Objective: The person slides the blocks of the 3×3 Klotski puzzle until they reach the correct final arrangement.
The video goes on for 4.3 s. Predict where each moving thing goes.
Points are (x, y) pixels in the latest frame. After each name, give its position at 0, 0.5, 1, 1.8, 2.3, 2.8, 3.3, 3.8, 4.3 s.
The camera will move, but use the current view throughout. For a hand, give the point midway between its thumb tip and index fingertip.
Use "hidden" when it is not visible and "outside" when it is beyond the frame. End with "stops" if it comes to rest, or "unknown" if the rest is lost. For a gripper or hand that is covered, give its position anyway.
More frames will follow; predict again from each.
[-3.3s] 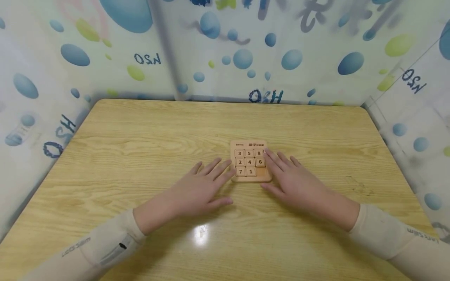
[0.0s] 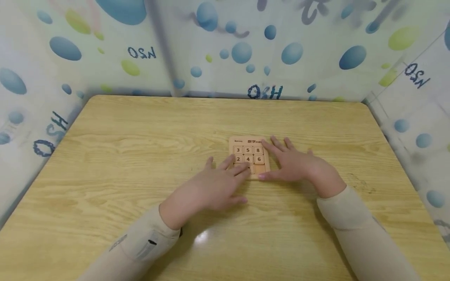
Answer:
wooden tile number 1: (249, 169) (249, 169) (260, 168) (261, 168) (261, 168) (261, 168) (263, 164) (264, 156) (264, 156)
wooden tile number 4: (248, 159) (248, 159) (248, 159) (250, 168) (250, 168) (250, 168) (252, 168) (254, 168) (256, 168)
wooden tile number 6: (259, 159) (259, 159) (259, 159) (259, 159) (259, 159) (248, 159) stops
left hand: (247, 184) (248, 186) (258, 184) (248, 183) (265, 174) (249, 175) (260, 180) (255, 176) (253, 185)

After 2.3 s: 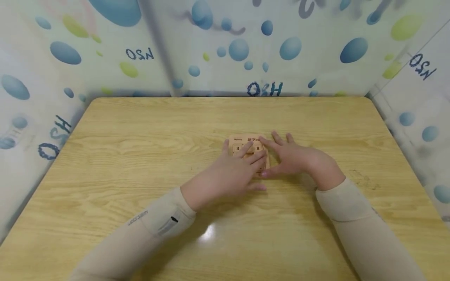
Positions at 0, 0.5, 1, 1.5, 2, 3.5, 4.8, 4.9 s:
wooden tile number 1: (259, 167) (259, 167) (259, 163) (251, 156) stops
wooden tile number 4: (249, 167) (248, 167) (250, 167) (253, 167) (255, 167) (259, 167) stops
wooden tile number 6: (259, 158) (247, 158) (248, 163) stops
left hand: (263, 173) (248, 174) (259, 178) (253, 175) (251, 184) (252, 179) (258, 182) (258, 181)

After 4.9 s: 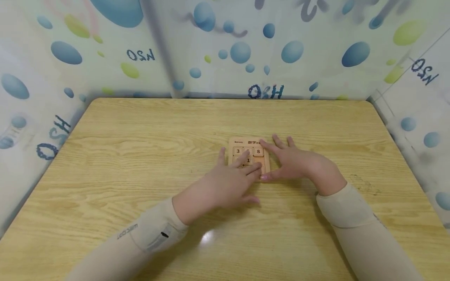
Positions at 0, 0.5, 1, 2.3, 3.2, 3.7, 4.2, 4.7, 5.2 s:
wooden tile number 2: (238, 161) (238, 161) (238, 161) (238, 161) (238, 160) (238, 160) (249, 160) stops
wooden tile number 8: (258, 151) (258, 152) (259, 160) stops
left hand: (258, 184) (260, 167) (259, 176) (240, 165) (245, 163) (235, 174) (245, 170) (235, 164) unknown

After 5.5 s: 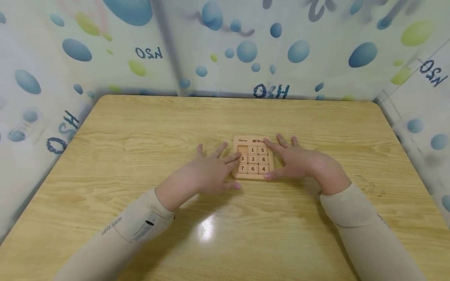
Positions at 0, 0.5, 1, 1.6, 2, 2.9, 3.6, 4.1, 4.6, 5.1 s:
wooden tile number 1: (252, 150) (251, 150) (249, 150) (242, 149) stops
wooden tile number 2: (253, 158) (253, 158) (253, 158) (253, 158) (253, 158) (253, 159) (253, 150) stops
left hand: (238, 173) (252, 166) (252, 164) (244, 164) (250, 171) (257, 177) (253, 164) unknown

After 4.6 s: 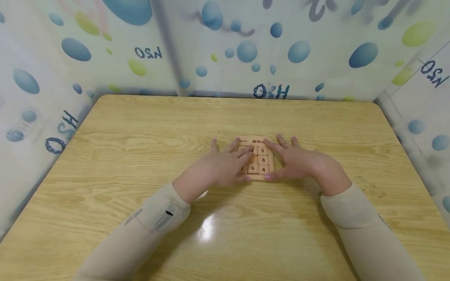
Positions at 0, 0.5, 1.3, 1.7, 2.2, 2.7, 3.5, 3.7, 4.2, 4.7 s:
wooden tile number 5: (262, 151) (262, 151) (262, 151) (262, 151) (262, 151) (262, 151) (262, 151) (263, 150) (263, 155) (264, 160)
wooden tile number 8: (264, 160) (264, 160) (264, 160) (263, 159) (255, 159) stops
left hand: (251, 167) (253, 180) (256, 180) (264, 174) (256, 173) (252, 172) (261, 160) (263, 160) unknown

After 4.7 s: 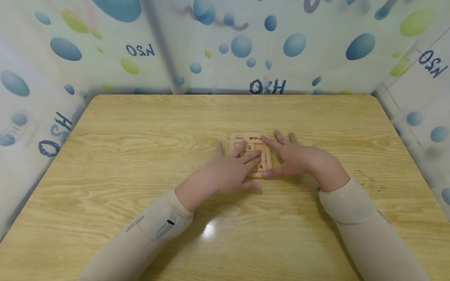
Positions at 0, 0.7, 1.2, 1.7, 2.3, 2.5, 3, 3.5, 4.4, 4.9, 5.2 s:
wooden tile number 1: (239, 147) (239, 147) (239, 147) (239, 147) (239, 147) (239, 147) (239, 147) (239, 147) (239, 147) (240, 157) hidden
wooden tile number 3: (240, 155) (240, 155) (240, 155) (240, 155) (240, 155) (240, 155) (240, 155) (240, 155) (250, 157) stops
wooden tile number 5: (261, 157) (261, 157) (261, 157) (261, 157) (261, 157) (260, 150) stops
wooden tile number 8: (250, 157) (250, 157) (250, 157) (250, 157) (250, 157) (250, 157) (250, 157) (261, 157) stops

